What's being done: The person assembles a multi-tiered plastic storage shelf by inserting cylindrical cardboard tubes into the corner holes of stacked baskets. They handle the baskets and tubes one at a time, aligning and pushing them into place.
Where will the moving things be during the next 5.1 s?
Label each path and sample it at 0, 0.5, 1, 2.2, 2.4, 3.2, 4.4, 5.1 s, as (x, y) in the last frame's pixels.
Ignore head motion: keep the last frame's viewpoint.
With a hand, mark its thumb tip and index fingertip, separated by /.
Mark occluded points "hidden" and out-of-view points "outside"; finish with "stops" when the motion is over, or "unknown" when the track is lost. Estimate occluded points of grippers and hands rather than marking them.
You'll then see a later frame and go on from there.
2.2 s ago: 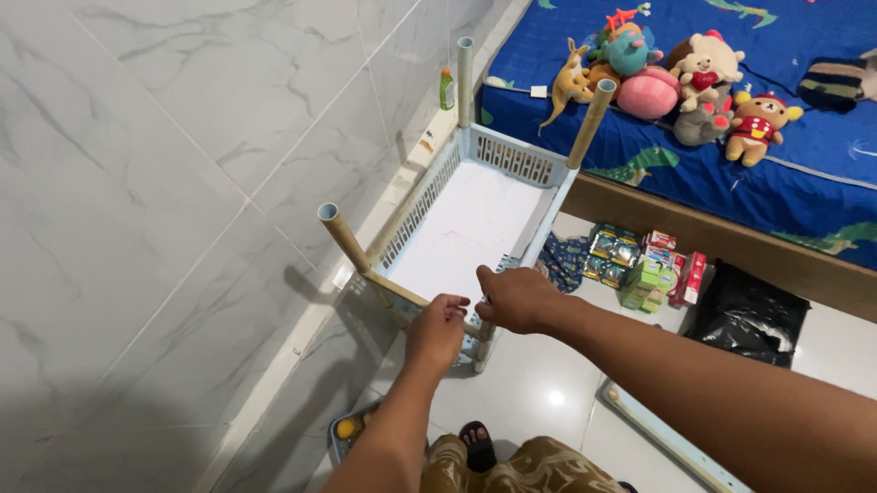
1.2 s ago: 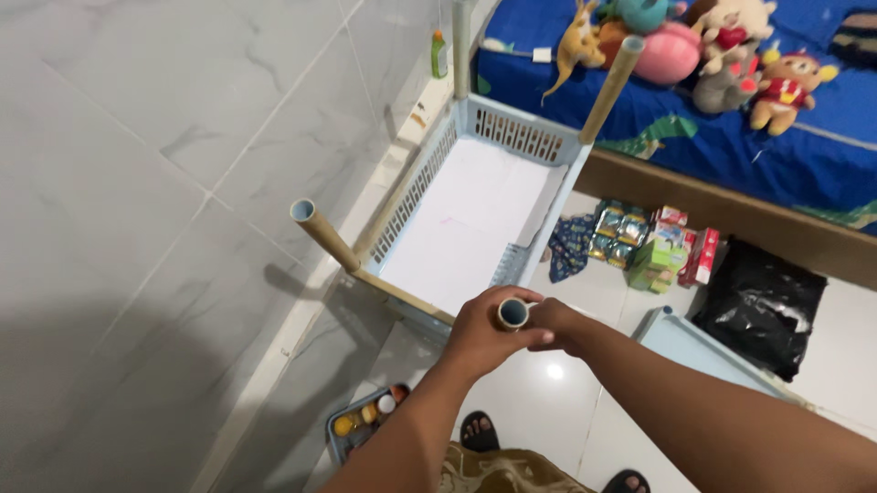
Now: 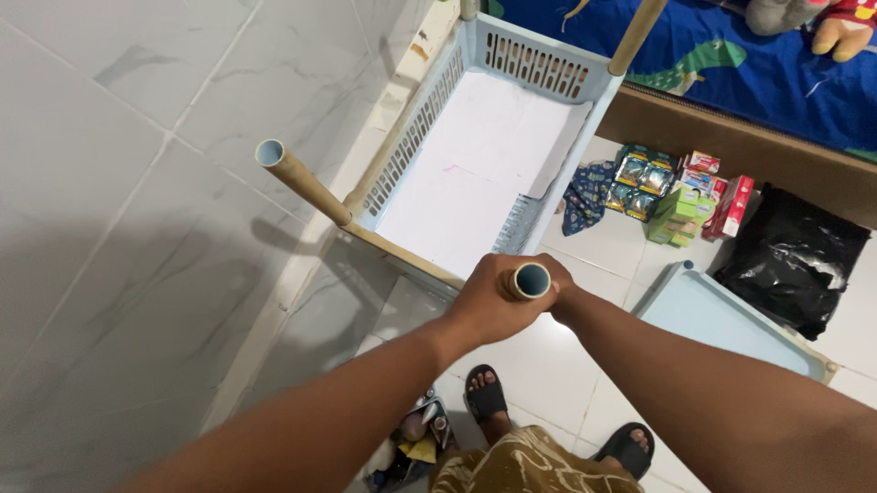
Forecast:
light blue plastic basket shelf: (473, 167) (471, 166) (473, 166) (473, 166) (473, 166) (473, 166) (477, 137) (482, 134)
tan tube with blue tip: (523, 285) (515, 272) (524, 266) (619, 153) (619, 115) (595, 68) (570, 127) (572, 124)
tan tube with blue tip: (637, 34) (637, 34) (637, 34) (637, 34) (637, 34) (637, 34) (643, 12) (644, 12)
left hand: (556, 291)/(541, 298) (542, 249)/(530, 263) (555, 217)/(553, 233) (679, 84)/(658, 125) (678, 56)/(656, 86) (620, 40)/(614, 44) (604, 114)/(576, 117) (606, 108)/(576, 117)
right hand: (506, 275)/(503, 281) (515, 269)/(513, 277) (532, 276)/(549, 266) (682, 162)/(640, 186) (712, 113)/(689, 120) outside outside outside

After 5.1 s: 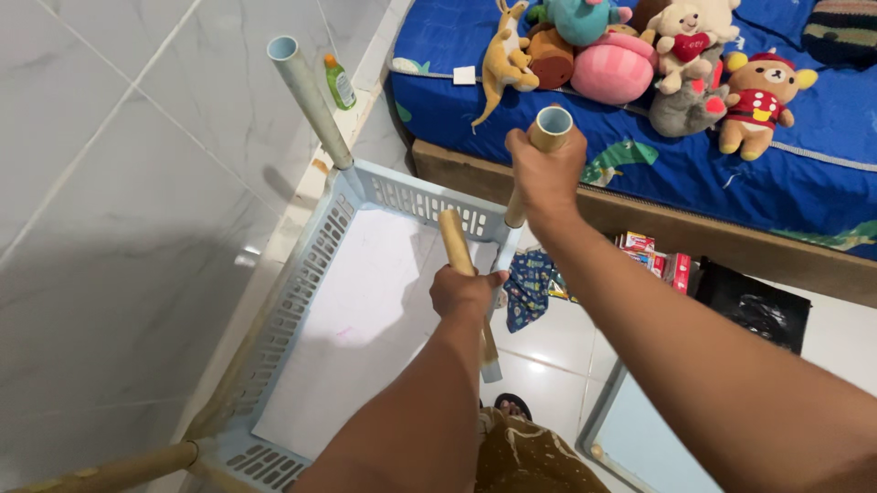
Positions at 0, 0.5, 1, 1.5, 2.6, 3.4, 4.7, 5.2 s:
tan tube with blue tip: (470, 293) (467, 289) (455, 288) (487, 216) (512, 163) (395, 316) (424, 378) (424, 378)
tan tube with blue tip: (534, 167) (532, 163) (530, 186) (535, 190) (553, 171) (431, 321) (439, 375) (439, 375)
pale cream tube: (312, 104) (312, 104) (312, 104) (312, 104) (312, 104) (312, 104) (312, 104) (318, 130)
left hand: (506, 275)/(475, 280) (504, 272)/(474, 278) (493, 254)/(476, 260) (544, 215)/(517, 180) (572, 191)/(531, 148) (431, 283)/(423, 281) (350, 175)/(317, 144) (332, 117)/(311, 89)
right hand: (512, 131)/(527, 138) (505, 168)/(527, 155) (517, 204)/(520, 176) (536, 215)/(531, 175) (527, 211)/(532, 182) (432, 309)/(444, 312) (403, 205)/(404, 178) (381, 186)/(386, 155)

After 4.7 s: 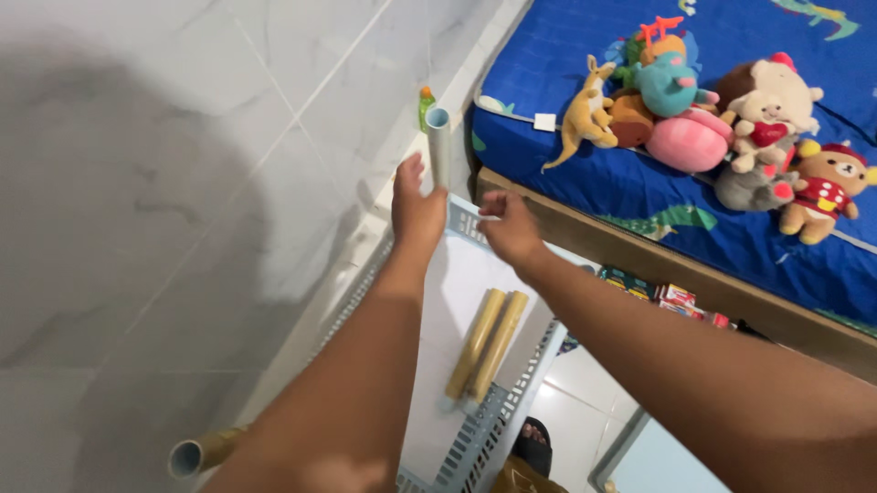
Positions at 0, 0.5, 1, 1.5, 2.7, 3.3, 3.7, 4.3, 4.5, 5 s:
light blue plastic basket shelf: (445, 342) (445, 342) (445, 342) (448, 366) (520, 380) (519, 438) (536, 418) (549, 394) (551, 345) (554, 359)
tan tube with yellow patches: (212, 451) (212, 451) (212, 451) (243, 414) outside outside outside outside outside outside
pale cream tube: (438, 151) (441, 149) (432, 188) stops
left hand: (442, 189)/(418, 156) (450, 139)/(437, 113) (376, 266)/(360, 239) (254, 419)/(243, 400) outside outside outside outside outside outside
right hand: (483, 223)/(487, 200) (470, 204)/(477, 177) (525, 314)/(533, 286) (503, 487)/(514, 454) outside outside outside outside outside outside

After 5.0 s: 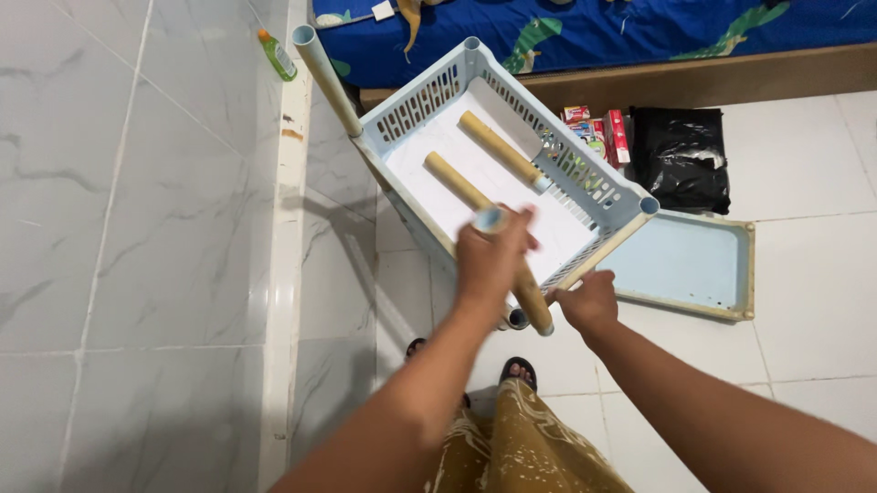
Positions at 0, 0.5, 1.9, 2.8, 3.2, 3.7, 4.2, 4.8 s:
light blue plastic basket shelf: (496, 178) (480, 184) (491, 174) (474, 173) (474, 173) (474, 173) (474, 176) (490, 172)
tan tube with yellow patches: (518, 271) (468, 228) (470, 205) stops
pale cream tube: (329, 82) (329, 82) (319, 82) (459, 176) (469, 229) stops
left hand: (530, 211)/(527, 230) (418, 174)/(425, 186) (334, 49)/(334, 77) (411, 125)/(414, 150) (438, 167)/(439, 176) (497, 237)/(495, 238) (535, 304)/(527, 278) (533, 318)/(538, 277)
right hand: (549, 285)/(585, 275) (491, 243)/(490, 254) (405, 208)/(409, 194) (474, 216)/(497, 207) (494, 260)/(505, 246) (564, 292)/(565, 282) (526, 334)/(518, 332) (551, 328)/(543, 323)

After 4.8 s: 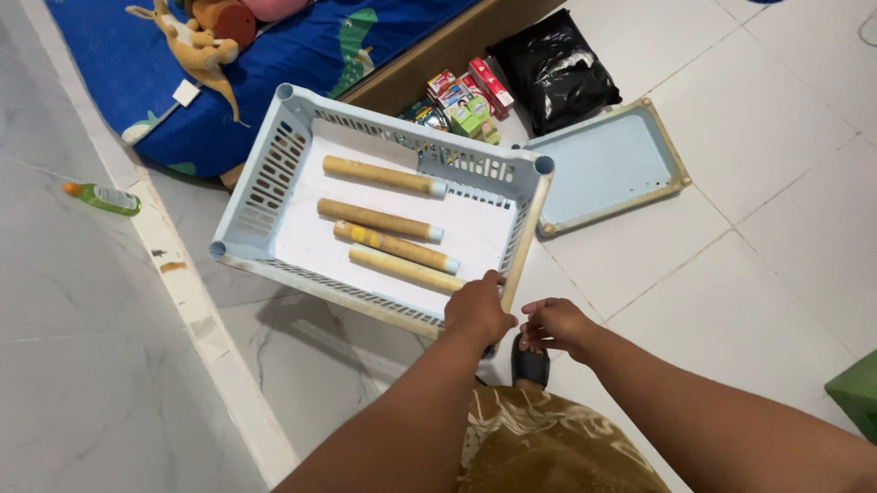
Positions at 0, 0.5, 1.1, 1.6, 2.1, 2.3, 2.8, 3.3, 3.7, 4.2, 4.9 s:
light blue plastic basket shelf: (395, 212) (393, 215) (395, 220) (440, 242) (470, 236) (476, 237) (523, 261) (510, 259) (508, 258) (513, 259) (482, 281)
left hand: (515, 325)/(497, 281) (522, 322)/(504, 284) (514, 269)/(486, 253) (541, 246)/(523, 252) (551, 232)/(530, 240) (550, 233)/(531, 239) (524, 281)/(508, 279) (520, 327)/(492, 325) (516, 328)/(480, 327) (512, 318)/(478, 323) (448, 349)/(421, 358)
right hand: (536, 315)/(527, 313) (523, 284)/(513, 296) (571, 234)/(561, 233) (533, 238)/(522, 232) (491, 259)/(477, 244) (482, 261)/(473, 253) (496, 293)/(480, 290) (491, 315)/(462, 307) (480, 299)/(462, 315) (496, 314)/(464, 305) (510, 264)/(501, 256)

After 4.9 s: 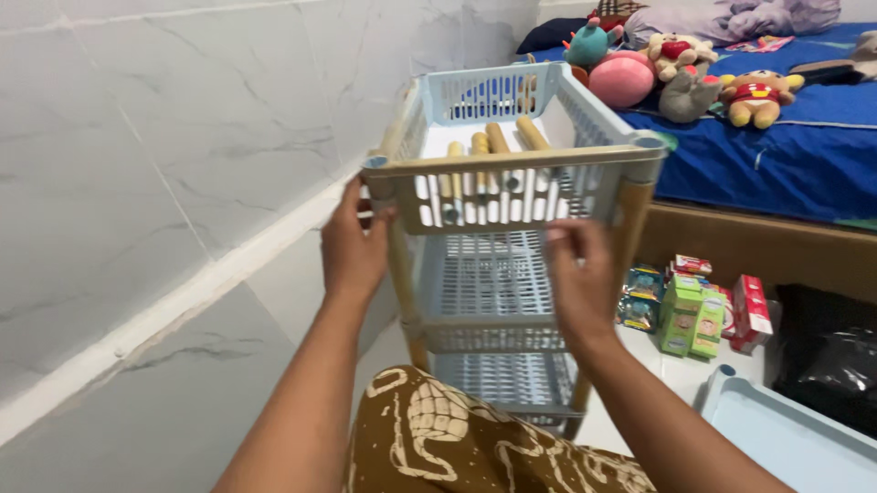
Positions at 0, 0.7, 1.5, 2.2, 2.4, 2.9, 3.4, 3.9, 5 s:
light blue plastic basket shelf: (504, 240) (477, 244) (484, 242) (485, 236) (484, 236) (478, 234) (486, 236) (490, 234) (495, 236)
left hand: (391, 210)/(366, 172) (604, 177)/(587, 168) (626, 177)/(602, 164) (643, 163)/(584, 151) (653, 157)/(589, 147) (329, 180)/(304, 171) (361, 206)/(347, 194) (362, 207)/(352, 211) (385, 203)/(364, 202)
right hand: (550, 229)/(552, 226) (622, 211)/(571, 238) (611, 230)/(579, 246) (570, 256)/(589, 224) (568, 259)/(581, 229) (560, 212)/(580, 190) (324, 190)/(333, 164) (343, 182)/(342, 145) (616, 183)/(639, 169)

